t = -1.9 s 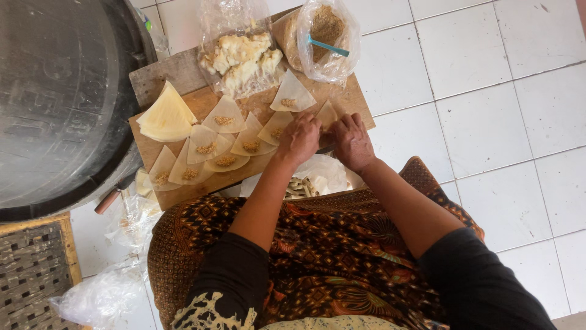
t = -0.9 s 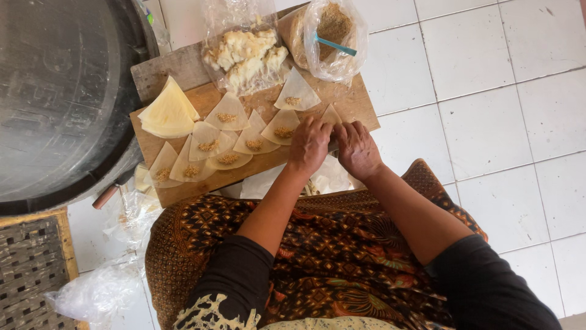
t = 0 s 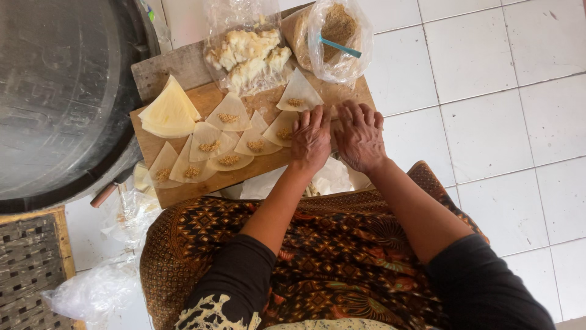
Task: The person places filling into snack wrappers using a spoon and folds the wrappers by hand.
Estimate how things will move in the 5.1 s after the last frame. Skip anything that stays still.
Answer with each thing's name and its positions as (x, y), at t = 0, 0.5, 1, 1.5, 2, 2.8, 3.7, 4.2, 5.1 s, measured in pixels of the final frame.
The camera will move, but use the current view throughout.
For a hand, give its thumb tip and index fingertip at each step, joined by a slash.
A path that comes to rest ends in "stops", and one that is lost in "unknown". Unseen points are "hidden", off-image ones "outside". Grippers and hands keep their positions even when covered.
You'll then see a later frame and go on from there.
triangular snack wrapper with filling: (333, 117) (326, 109) (303, 154) hidden hidden hidden hidden hidden hidden
triangular snack wrapper with filling: (282, 131) (282, 131) (282, 131) (282, 131) (280, 138) (286, 142) (294, 139) stops
left hand: (322, 134)/(325, 108) (307, 131)/(306, 122) (293, 156)/(295, 154) (258, 161)/(257, 157) (273, 135)/(265, 132) (265, 129)/(261, 130) (296, 137)/(296, 130) (290, 139)/(293, 132) (289, 146)/(298, 141)
right hand: (337, 131)/(339, 107) (328, 114)/(335, 103) (311, 165)/(305, 153) (307, 145)/(313, 143) (307, 145)/(313, 142) (315, 144)/(317, 139) (318, 140)/(315, 134) (310, 145)/(306, 133) (308, 153)/(302, 143)

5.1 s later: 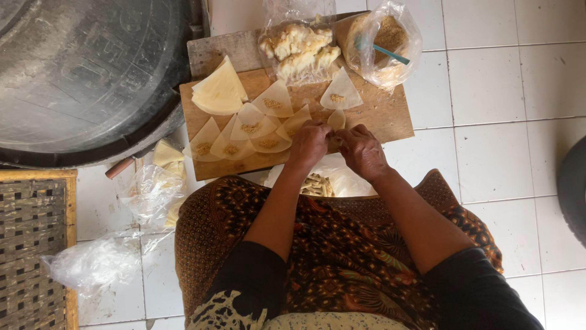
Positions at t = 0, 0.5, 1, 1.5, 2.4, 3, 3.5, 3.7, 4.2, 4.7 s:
left hand: (320, 138)/(329, 135) (333, 137)/(331, 135) (327, 137)/(329, 133) (326, 137)/(328, 135) (330, 145)/(331, 143) (340, 150)/(341, 137) (339, 150)/(340, 140) (338, 150)/(339, 140) (338, 150)/(339, 135) (337, 150)/(340, 140)
right hand: (340, 147)/(337, 136) (344, 135)/(343, 133) (344, 141)/(338, 137) (343, 140)/(343, 139) (344, 135)/(345, 134) (361, 98)/(348, 91) (334, 90)/(319, 66) (329, 87)/(315, 72) (368, 121)/(341, 118) (355, 144)/(339, 126)

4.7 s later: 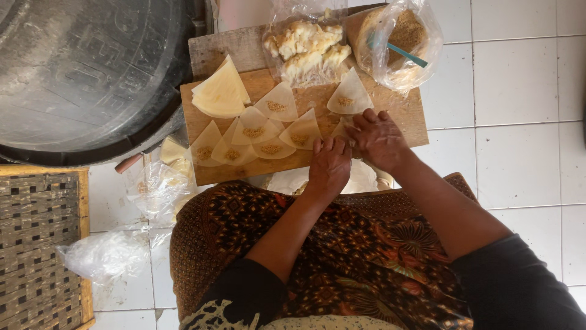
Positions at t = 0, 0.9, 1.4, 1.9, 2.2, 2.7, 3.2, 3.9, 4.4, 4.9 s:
left hand: (344, 156)/(347, 145) (336, 144)/(344, 135) (334, 141)/(341, 131) (337, 153)/(339, 131) (340, 153)/(339, 128) (336, 135)/(337, 118) (334, 136)/(332, 132) (312, 144)/(299, 156) (314, 139)/(312, 138) (320, 134)/(317, 133)
right hand: (364, 149)/(347, 129) (354, 150)/(355, 144) (355, 143)/(356, 137) (350, 155)/(351, 136) (347, 155)/(347, 134) (349, 144)/(352, 122) (346, 144)/(346, 133) (333, 180)/(332, 173) (336, 89)/(323, 68) (345, 81)/(340, 78)

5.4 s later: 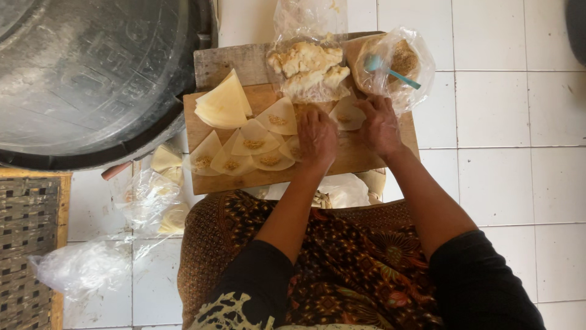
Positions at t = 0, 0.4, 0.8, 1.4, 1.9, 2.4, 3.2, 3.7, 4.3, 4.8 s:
triangular snack wrapper with filling: (346, 114) (346, 114) (347, 115) (341, 141) (339, 142) (339, 142) (339, 142) (339, 142) (341, 139) (343, 137)
left hand: (330, 123)/(323, 117) (328, 123)/(327, 117) (326, 123)/(326, 117) (320, 146)/(324, 142) (319, 148)/(323, 143) (319, 149)/(325, 135) (320, 149)/(323, 144) (319, 145)/(322, 142) (319, 144)/(322, 142) (335, 141)/(338, 135)
right hand: (369, 120)/(357, 103) (369, 120)/(370, 105) (368, 118)/(368, 105) (361, 135)/(347, 119) (356, 133)/(350, 126) (333, 112)/(327, 97) (367, 144)/(348, 124) (363, 142)/(342, 129) (362, 143)/(355, 140) (351, 145)/(356, 142)

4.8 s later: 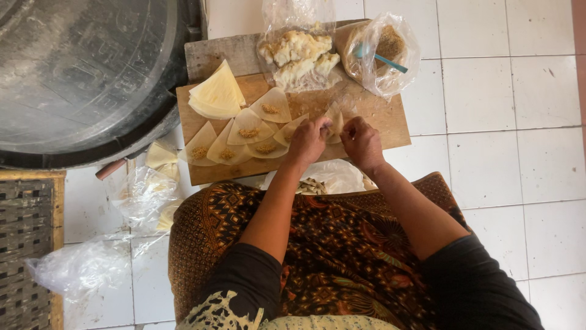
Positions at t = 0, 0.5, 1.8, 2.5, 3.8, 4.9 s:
triangular snack wrapper with filling: (334, 125) (336, 123) (341, 122) (340, 120) (342, 120) (348, 106)
left hand: (327, 130)/(329, 124) (320, 127)/(319, 117) (322, 129)/(330, 126) (323, 129)/(328, 124) (324, 125)/(329, 117) (327, 124)/(334, 106)
right hand: (343, 133)/(348, 130) (350, 140)/(342, 132) (347, 130)/(349, 130) (341, 130)/(343, 130) (346, 127)/(343, 122) (347, 122)/(351, 96)

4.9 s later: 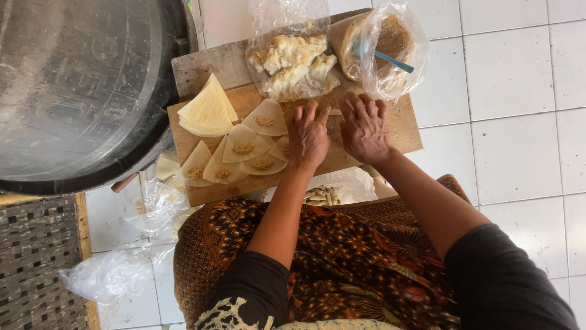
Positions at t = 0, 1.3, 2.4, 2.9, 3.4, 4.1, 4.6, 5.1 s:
triangular snack wrapper with filling: (282, 148) (282, 148) (297, 152) (300, 148) stops
left hand: (320, 126)/(326, 107) (271, 150)/(268, 151) (281, 153)/(283, 151) (285, 154)/(286, 152) (286, 154)/(288, 154) (287, 155)/(288, 152) stops
right hand: (341, 124)/(343, 96) (324, 143)/(330, 139) (346, 126)/(345, 130) (322, 88)/(300, 80) (324, 136)/(301, 118) (321, 96)/(300, 68) (329, 132)/(305, 118) (324, 138)/(300, 118)

